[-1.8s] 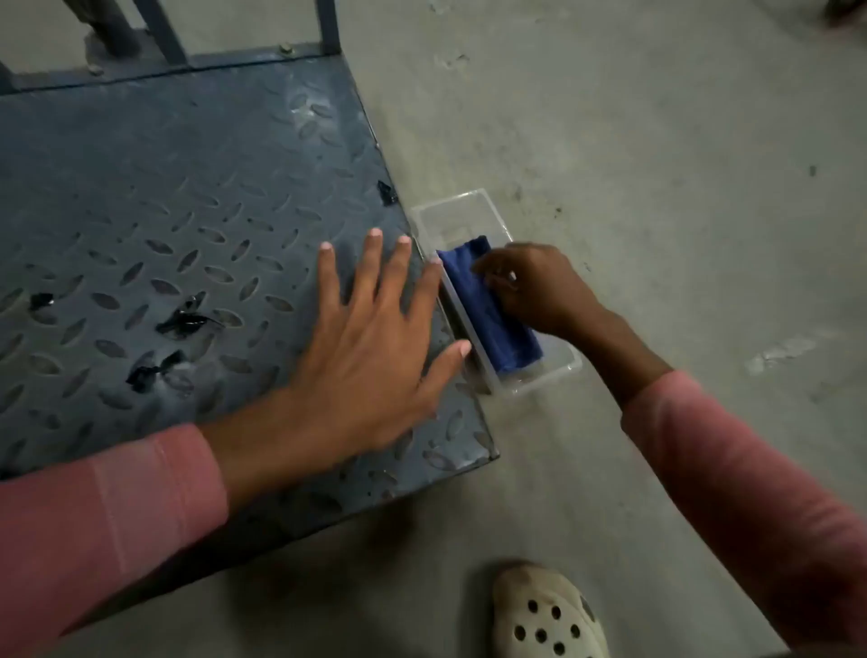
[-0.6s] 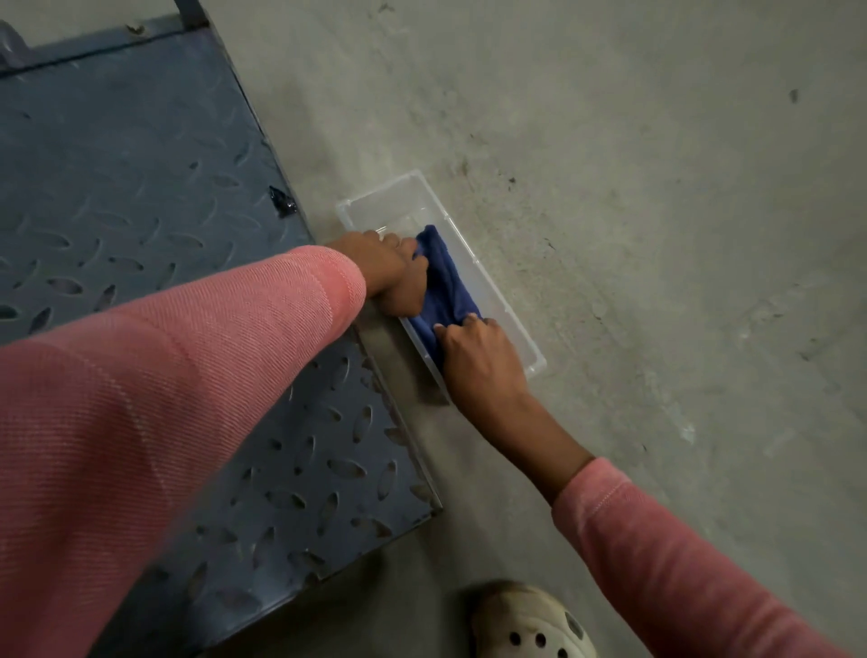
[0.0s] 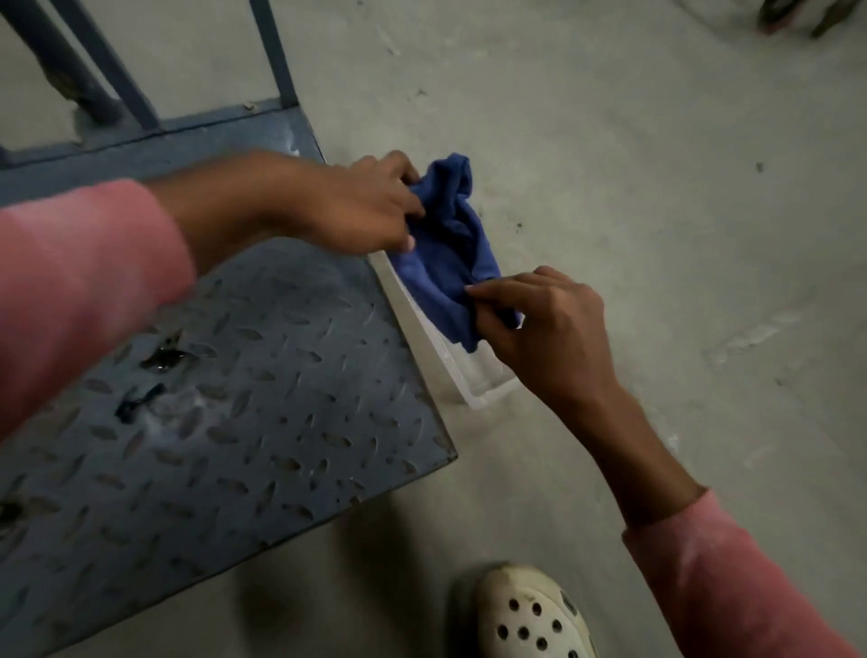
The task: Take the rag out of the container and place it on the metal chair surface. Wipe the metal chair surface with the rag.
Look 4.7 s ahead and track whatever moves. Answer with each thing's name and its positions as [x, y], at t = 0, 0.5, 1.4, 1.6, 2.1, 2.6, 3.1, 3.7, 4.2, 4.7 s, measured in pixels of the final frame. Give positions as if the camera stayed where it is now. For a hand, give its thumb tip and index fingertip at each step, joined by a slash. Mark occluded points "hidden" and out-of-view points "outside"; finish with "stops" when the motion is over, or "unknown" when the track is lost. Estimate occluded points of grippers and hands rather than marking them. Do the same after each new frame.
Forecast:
blue rag: [448, 254] [309, 352] [286, 328] [224, 264] [320, 407] [336, 383] [333, 378] [329, 378] [323, 382] [339, 371]
tiny black scrap: hidden hidden hidden hidden [285, 323] [285, 323] [294, 319] [293, 278] [293, 247] [293, 247]
left hand: [403, 236]/[417, 225] [263, 353]/[272, 287] [198, 376]/[175, 320] [188, 374]/[168, 301] [222, 417]/[215, 359] [251, 383]/[260, 336] [299, 324]/[279, 310] [251, 288]/[247, 295] [225, 336]/[234, 317] [272, 444]/[234, 376]
right hand: [484, 302]/[473, 285] [340, 368]/[366, 376] [268, 278]/[292, 204] [304, 266]/[282, 171] [416, 376]/[375, 348] [291, 390]/[330, 313] [293, 393]/[345, 317] [292, 391]/[342, 318] [274, 401]/[308, 316] [333, 415]/[312, 313]

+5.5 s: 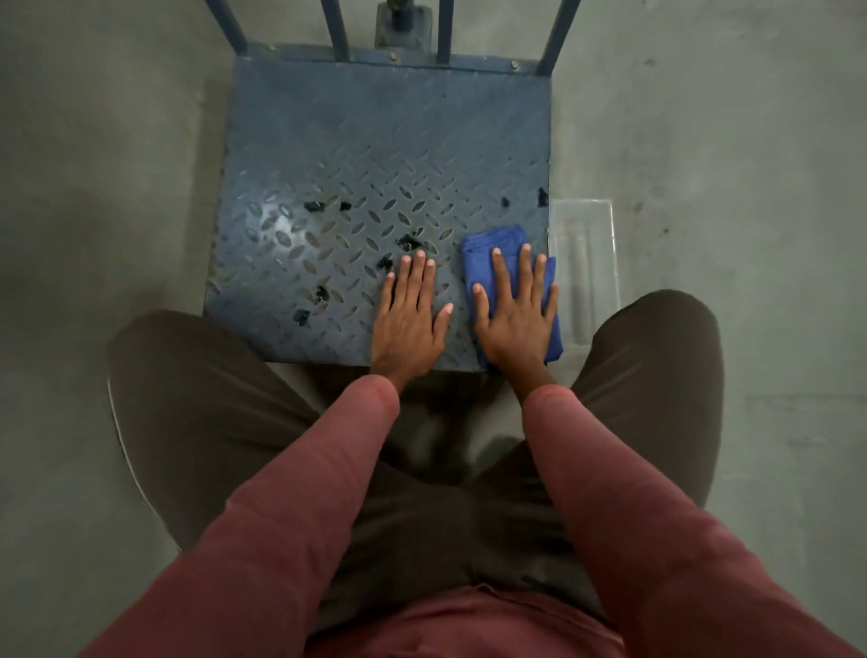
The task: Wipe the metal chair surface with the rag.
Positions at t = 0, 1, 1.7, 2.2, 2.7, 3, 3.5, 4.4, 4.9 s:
blue rag: [509, 294] [517, 315] [531, 287] [516, 319] [479, 329] [510, 273] [483, 340] [473, 321] [519, 261]
left hand: [445, 305]/[423, 262] [431, 297]/[423, 260] [410, 307]/[415, 267] [406, 309]/[413, 271] [412, 305]/[414, 275] [409, 308]/[415, 273] [415, 290]/[407, 250] [404, 281]/[394, 244] [403, 279]/[395, 244]
right hand: [479, 290]/[504, 254] [491, 300]/[524, 270] [509, 268]/[543, 244] [494, 313]/[517, 276] [445, 346]/[454, 302] [491, 277]/[488, 239] [458, 353]/[468, 311] [446, 325]/[468, 286] [501, 252]/[520, 219]

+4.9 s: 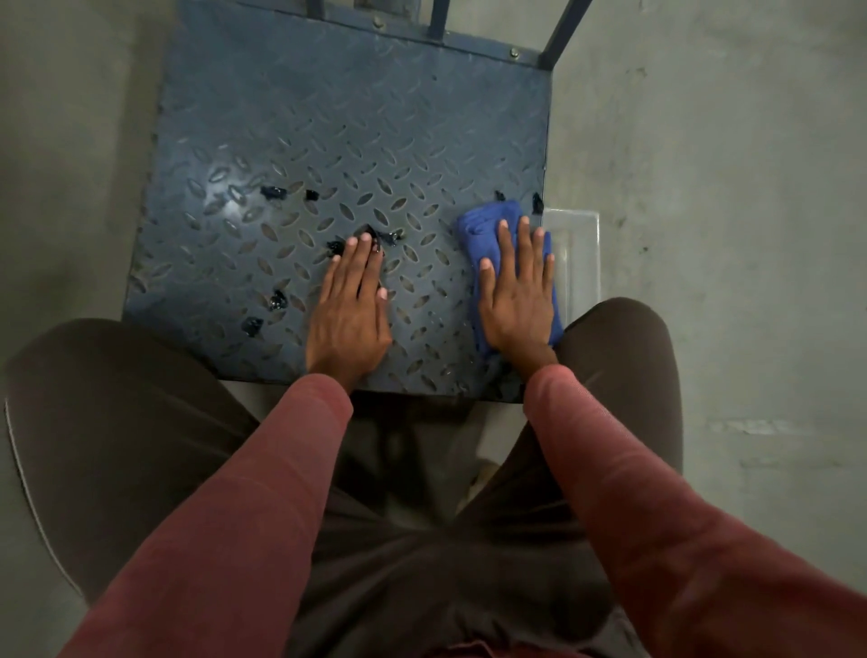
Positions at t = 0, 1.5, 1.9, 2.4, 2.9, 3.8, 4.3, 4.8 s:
blue rag: [508, 275] [506, 312] [510, 246] [504, 318] [520, 210] [497, 260] [496, 225] [489, 229]
black plastic scrap: [538, 204] [538, 204] [538, 204] [538, 204] [530, 137] [514, 107] stops
left hand: [378, 288]/[370, 246] [376, 289]/[366, 247] [378, 288]/[366, 245] [380, 262]/[364, 226] [382, 246]/[361, 205] stops
right hand: [489, 264]/[512, 229] [489, 296]/[514, 264] [490, 226]/[517, 196] [488, 302]/[515, 269] [513, 187]/[540, 163] [467, 243]/[500, 205] [465, 215]/[472, 176] [510, 223]/[508, 183]

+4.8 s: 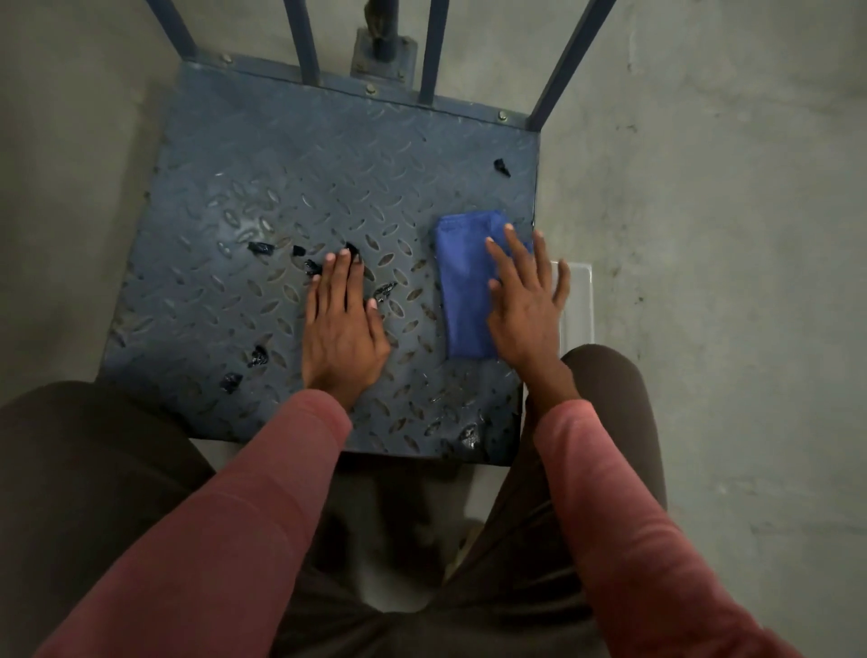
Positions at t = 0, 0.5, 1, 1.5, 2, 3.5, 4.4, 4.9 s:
blue rag: [475, 285] [479, 286] [479, 303] [500, 307] [477, 306] [512, 211] [481, 172] [483, 277]
black plastic scrap: [501, 167] [501, 167] [501, 167] [501, 167] [501, 167] [499, 162] [467, 123] [465, 123]
left hand: [367, 300]/[351, 259] [460, 304]/[456, 261] [450, 306]/[449, 300] [482, 297]/[467, 272] [400, 289]/[396, 260] [357, 248]/[348, 213] stops
right hand: [497, 279]/[495, 241] [493, 306]/[494, 256] [502, 310]/[505, 287] [525, 280]/[527, 263] [450, 306]/[464, 271] [491, 198]/[530, 177] [451, 164]/[483, 133] [464, 294]/[482, 259]

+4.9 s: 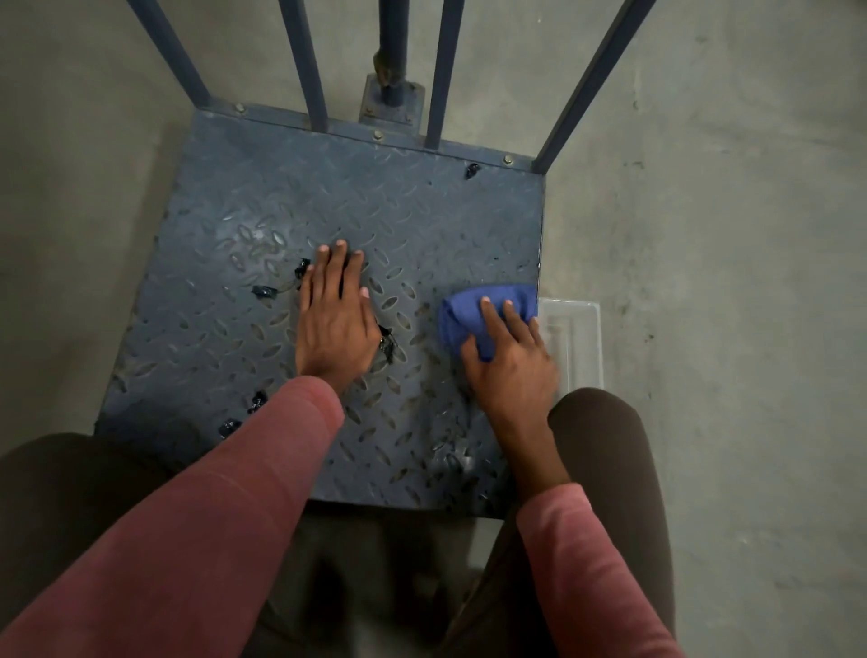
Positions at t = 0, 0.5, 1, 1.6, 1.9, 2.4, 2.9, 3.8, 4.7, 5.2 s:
blue rag: [488, 323] [489, 331] [493, 326] [464, 318] [453, 322] [495, 339] [494, 330] [517, 300] [514, 244] [447, 211]
right hand: [469, 340]/[487, 304] [444, 353]/[481, 331] [506, 343]/[520, 314] [498, 296]/[510, 279] [465, 352]/[485, 301] [469, 407]/[472, 352] [450, 306]/[472, 267] [487, 273]/[508, 238] [503, 204]/[547, 199] [420, 194]/[443, 163]

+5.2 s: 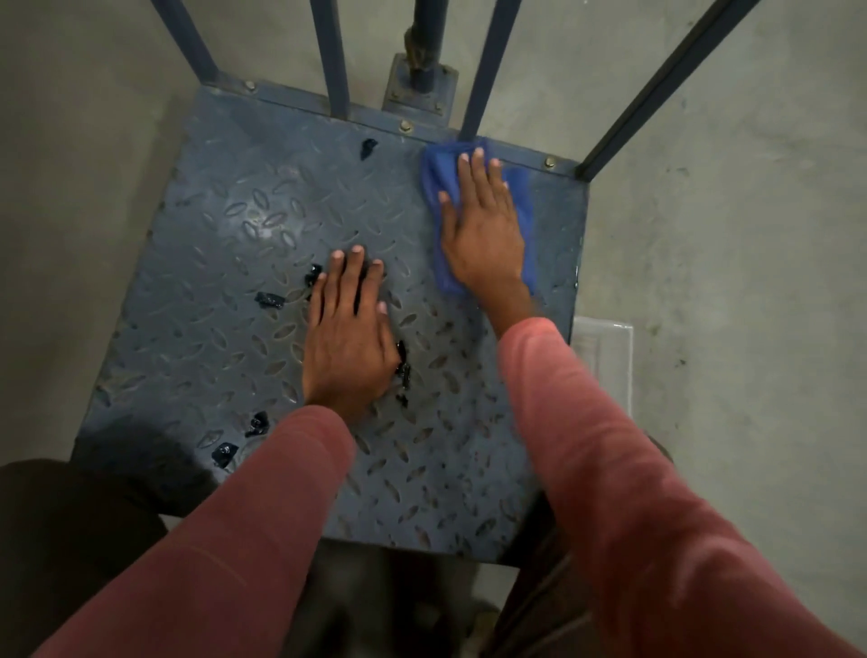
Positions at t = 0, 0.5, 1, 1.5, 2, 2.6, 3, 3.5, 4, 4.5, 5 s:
blue rag: [478, 217] [479, 218] [528, 250] [535, 239] [550, 249] [545, 258] [516, 334] [515, 322] [501, 335] [487, 481] [514, 381]
left hand: [376, 305]/[370, 260] [376, 305]/[370, 259] [377, 304]/[370, 260] [377, 306]/[370, 259] [377, 306]/[369, 260] [376, 305]/[370, 261] [375, 305]/[369, 261] [377, 305]/[371, 262] [388, 341]/[373, 286] [379, 364]/[367, 309] [377, 361]/[369, 310]
right hand: [449, 196]/[476, 162] [435, 209]/[468, 168] [495, 243]/[516, 201] [505, 225]/[527, 182] [527, 240]/[538, 198] [515, 248]/[532, 203] [484, 334]/[489, 283] [484, 313]/[501, 266] [467, 323]/[487, 279] [454, 462]/[500, 423] [479, 364]/[519, 326]

